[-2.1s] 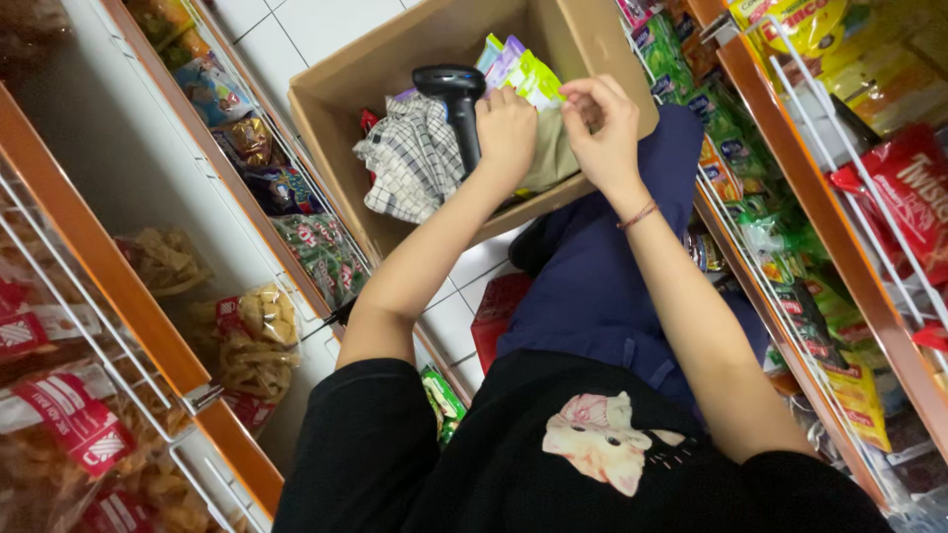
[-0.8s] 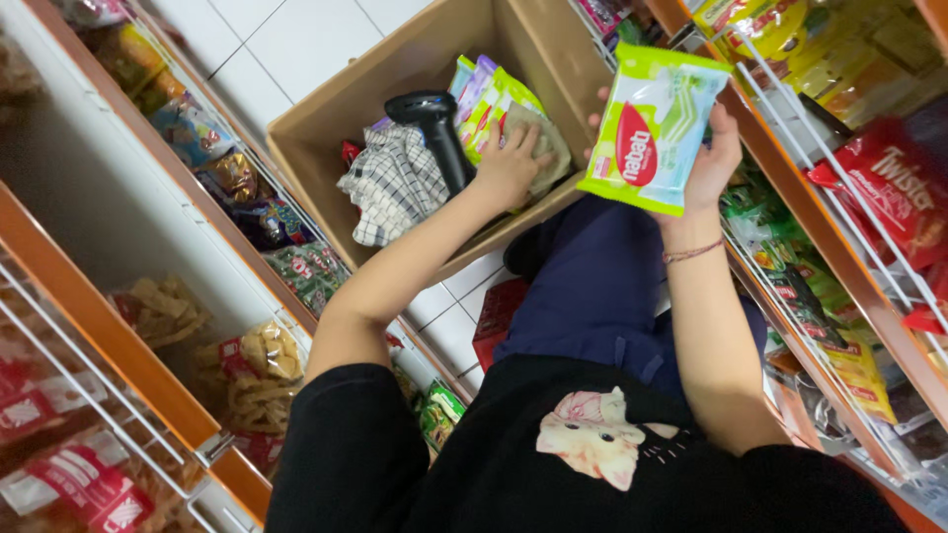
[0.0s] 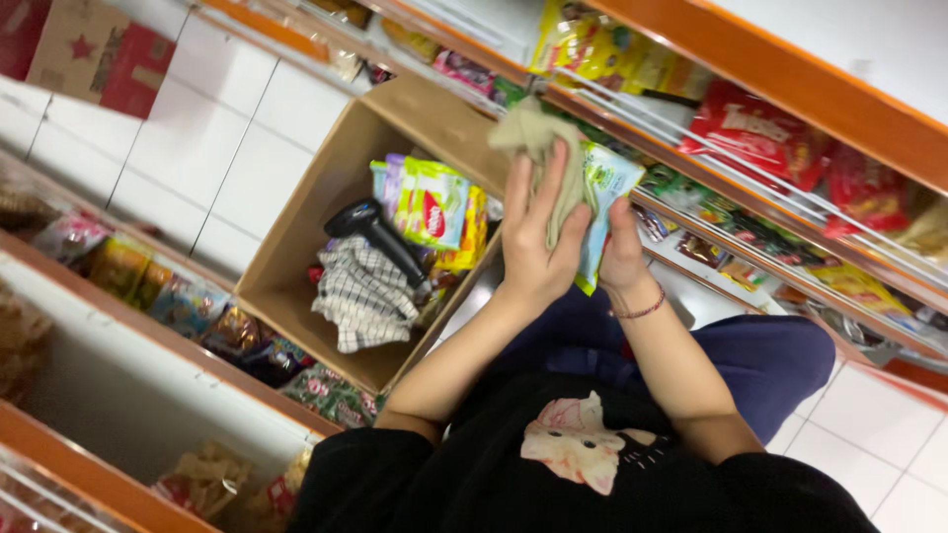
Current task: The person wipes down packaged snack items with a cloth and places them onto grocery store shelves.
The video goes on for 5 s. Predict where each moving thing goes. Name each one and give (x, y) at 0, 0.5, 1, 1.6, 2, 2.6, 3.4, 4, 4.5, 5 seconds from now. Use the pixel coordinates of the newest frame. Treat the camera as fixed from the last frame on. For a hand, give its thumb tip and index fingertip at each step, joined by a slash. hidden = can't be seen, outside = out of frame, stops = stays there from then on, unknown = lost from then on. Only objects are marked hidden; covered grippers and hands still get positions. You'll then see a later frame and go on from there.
green Nabati wafer packet: (601, 207) (650, 232) (729, 171) (673, 183) (638, 166) (604, 218) (504, 239) (512, 319) (562, 252) (569, 217)
olive-beige cloth: (545, 163) (637, 172) (591, 225) (664, 242) (668, 189) (459, 160) (422, 240) stops
white checkered cloth: (364, 293) (364, 293) (364, 293) (364, 293) (364, 293) (364, 293) (336, 275) (394, 284) (481, 243) (477, 292)
left hand: (590, 204)/(561, 147) (656, 241)/(662, 181) (574, 269)/(558, 199) (673, 322)/(670, 256) (668, 237)/(691, 195) (487, 166)/(465, 138) (377, 277)/(353, 258) (494, 313)/(428, 262) (538, 301)/(512, 247) (490, 311)/(492, 253)
right hand: (625, 206)/(581, 165) (678, 220)/(619, 168) (837, 201)/(728, 120) (742, 191)/(650, 146) (711, 186)/(652, 142) (661, 200)/(580, 177) (534, 209)/(480, 204) (511, 263)/(468, 219) (591, 234)/(540, 194) (649, 225)/(555, 171)

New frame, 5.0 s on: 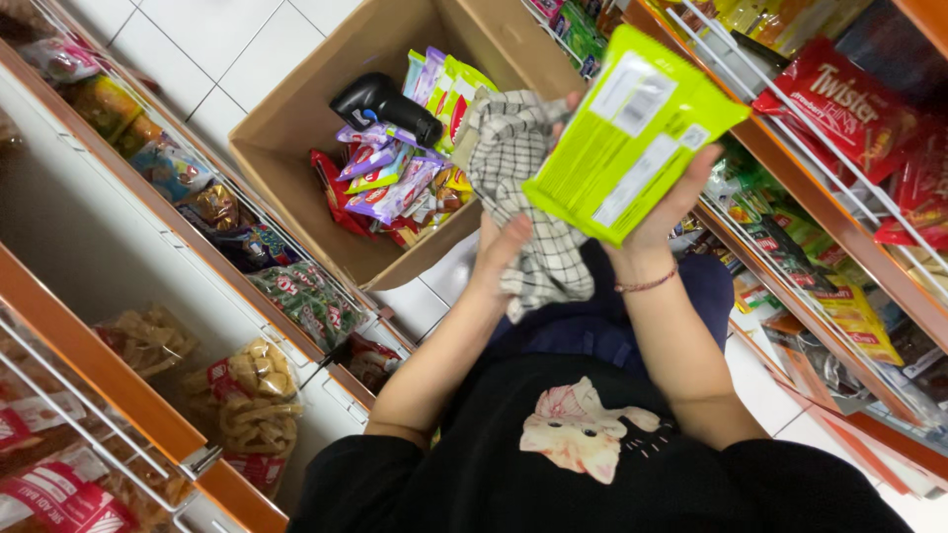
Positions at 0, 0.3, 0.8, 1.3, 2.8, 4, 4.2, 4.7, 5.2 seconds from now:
green Nabati wafer packet: (634, 136) (628, 108) (598, 224) (545, 200) (546, 162) (646, 152) (653, 148) (617, 143) (586, 138)
white checkered cloth: (521, 192) (547, 163) (563, 115) (458, 130) (376, 190) stops
black handheld barcode scanner: (385, 107) (385, 107) (385, 107) (385, 107) (405, 114) (564, 192) (539, 155) (498, 108) (468, 124)
left hand: (525, 221)/(537, 167) (576, 231)/(547, 186) (589, 218)/(585, 139) (495, 161)/(462, 106) (459, 196)/(449, 148) (556, 247)/(543, 186) (529, 209)/(509, 157) (490, 158)/(470, 103) (527, 150)/(532, 114)
right hand: (719, 155)/(632, 84) (630, 128)/(624, 98) (640, 181)/(602, 122) (582, 177)/(523, 153) (565, 183)/(570, 118) (672, 178)/(685, 117) (674, 177)/(688, 115) (638, 171)/(653, 113) (593, 189)/(572, 169)

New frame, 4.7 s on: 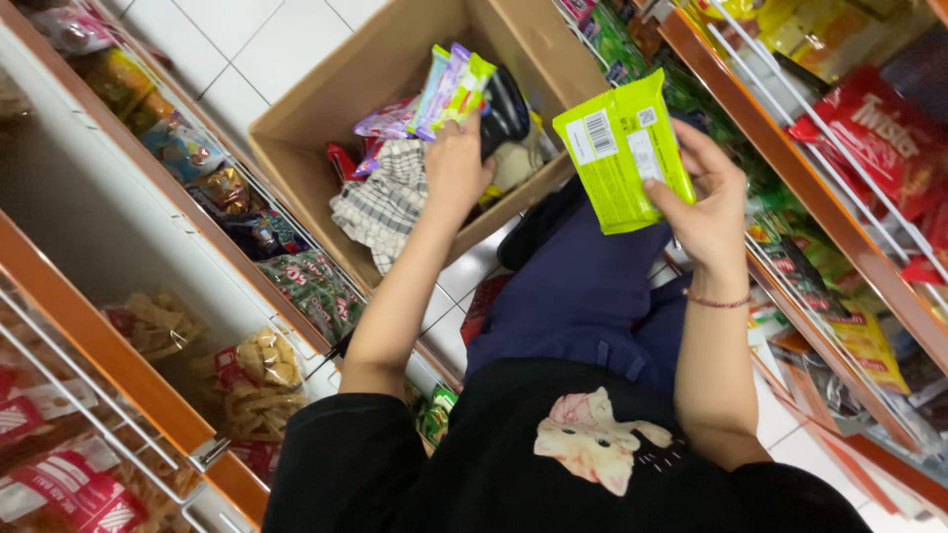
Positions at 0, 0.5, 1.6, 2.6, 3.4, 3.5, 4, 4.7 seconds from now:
green Nabati wafer packet: (625, 154) (593, 150) (860, 293) outside outside outside outside hidden
black handheld barcode scanner: (501, 113) (433, 134) stops
left hand: (493, 163)/(471, 107) (531, 163)/(536, 124) (761, 314)/(806, 247) outside outside outside outside (456, 159)/(449, 130)
right hand: (647, 182)/(663, 122) (600, 203)/(577, 185) (904, 267)/outside outside outside outside outside (574, 137)/(587, 108)

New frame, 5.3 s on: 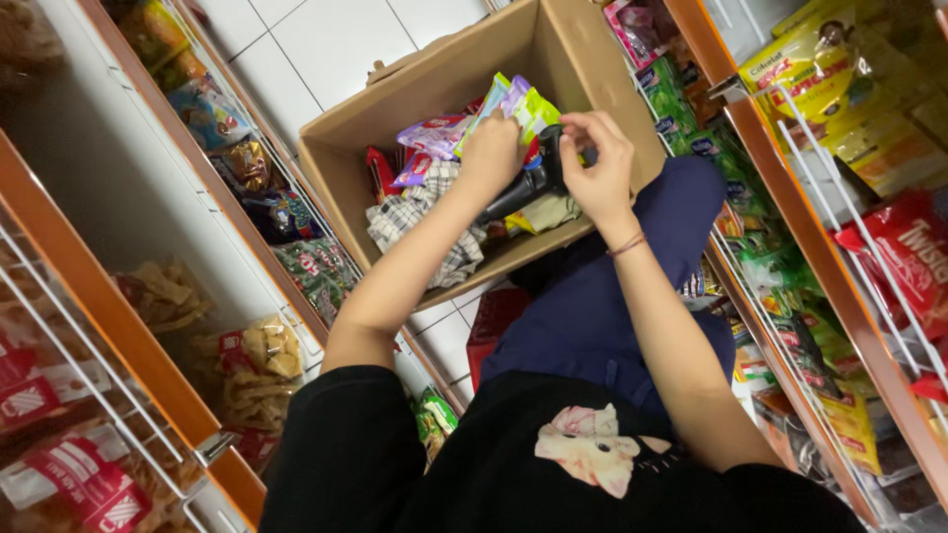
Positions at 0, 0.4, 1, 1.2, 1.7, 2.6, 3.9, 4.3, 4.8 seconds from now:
green Nabati wafer packet: (538, 117) (533, 114) (515, 103) (556, 104) outside outside outside outside hidden
left hand: (517, 145)/(509, 136) (515, 152)/(515, 136) (497, 117)/(486, 94) (520, 124)/(509, 88) (824, 255)/(872, 185) outside outside outside (599, 180)/(603, 151)
right hand: (568, 135)/(564, 120) (563, 136)/(559, 121) (579, 124)/(575, 107) (600, 133)/(605, 100) (857, 262)/(917, 225) outside outside outside (806, 184)/(830, 164)

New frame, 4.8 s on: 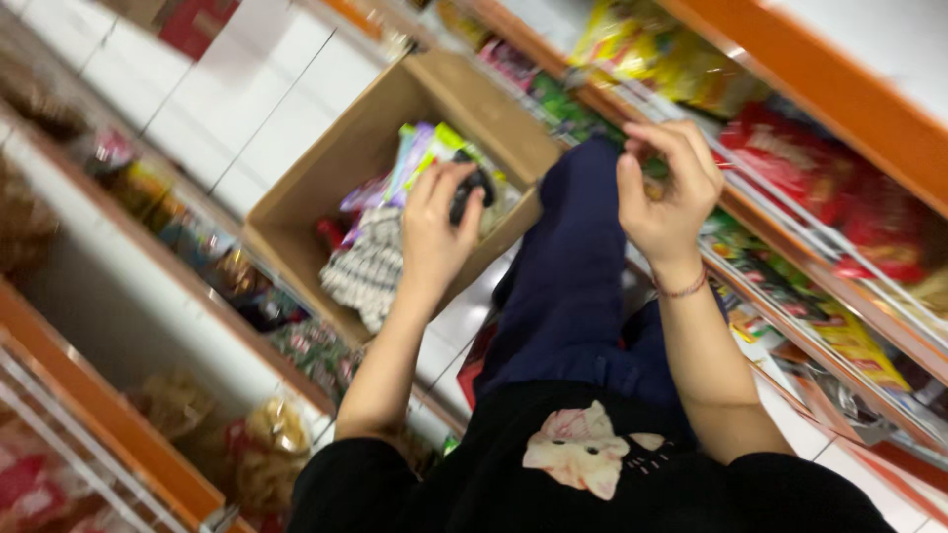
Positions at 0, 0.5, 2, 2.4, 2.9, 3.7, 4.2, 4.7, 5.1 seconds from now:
green Nabati wafer packet: (441, 151) (456, 144) (568, 161) (597, 169) (656, 195) (641, 149) (665, 160) (619, 156) (610, 184)
olive-beige cloth: (502, 200) (502, 200) (486, 176) (540, 164) (618, 142) (571, 197) (614, 178) (618, 177) (491, 117)
left hand: (476, 194)/(468, 170) (443, 174)/(432, 157) (482, 176)/(464, 173) (596, 223)/(565, 170) (633, 191)/(658, 131) (610, 227)/(576, 168) (633, 235)/(643, 172) (645, 219)/(663, 169) (504, 117)/(495, 100)
right hand: (628, 151)/(633, 130) (478, 144)/(471, 137) (597, 140)/(549, 123) (631, 179)/(565, 138) (699, 186)/(651, 125) (704, 149)/(672, 114) (716, 183)/(664, 120) (690, 171)/(651, 129) (683, 175)/(589, 139)

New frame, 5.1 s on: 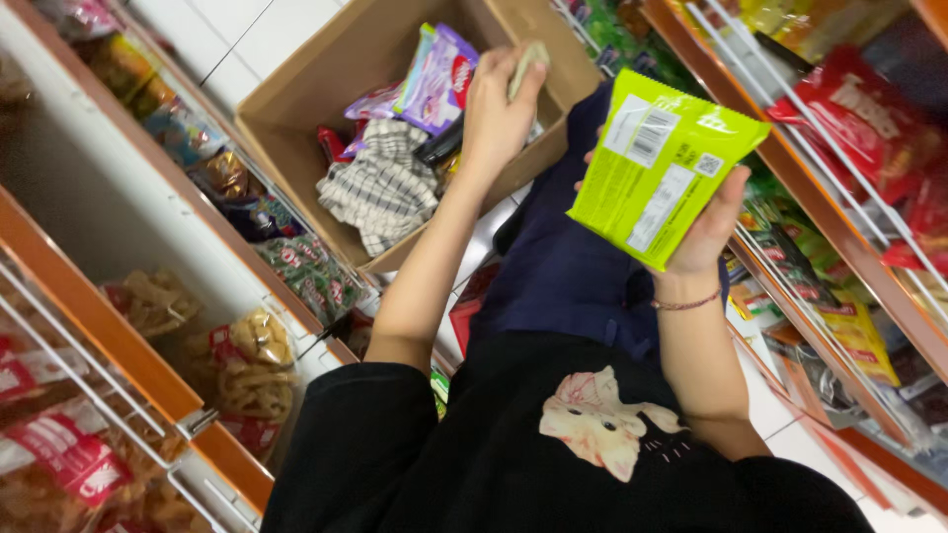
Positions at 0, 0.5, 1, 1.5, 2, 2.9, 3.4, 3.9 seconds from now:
green Nabati wafer packet: (665, 169) (556, 150) (516, 149) (529, 99) (611, 102) (605, 177) (605, 192) (628, 133)
olive-beige cloth: (526, 68) (476, 144) stops
white checkered cloth: (379, 185) (353, 180) (338, 161) (458, 186) (466, 188) (539, 166) (550, 167) (546, 212)
left hand: (538, 70)/(528, 48) (443, 179)/(420, 130) (399, 184)/(379, 132) (544, 223)/(543, 166) (507, 218)/(491, 163) (557, 235)/(543, 142) (569, 236)/(565, 150) (558, 257)/(565, 213)
right hand: (753, 170)/(641, 111) (610, 118)/(530, 109) (557, 110)/(491, 111) (593, 104)/(527, 98) (706, 104)/(596, 48) (634, 174)/(567, 133) (629, 160)/(571, 133) (699, 112)/(621, 82)

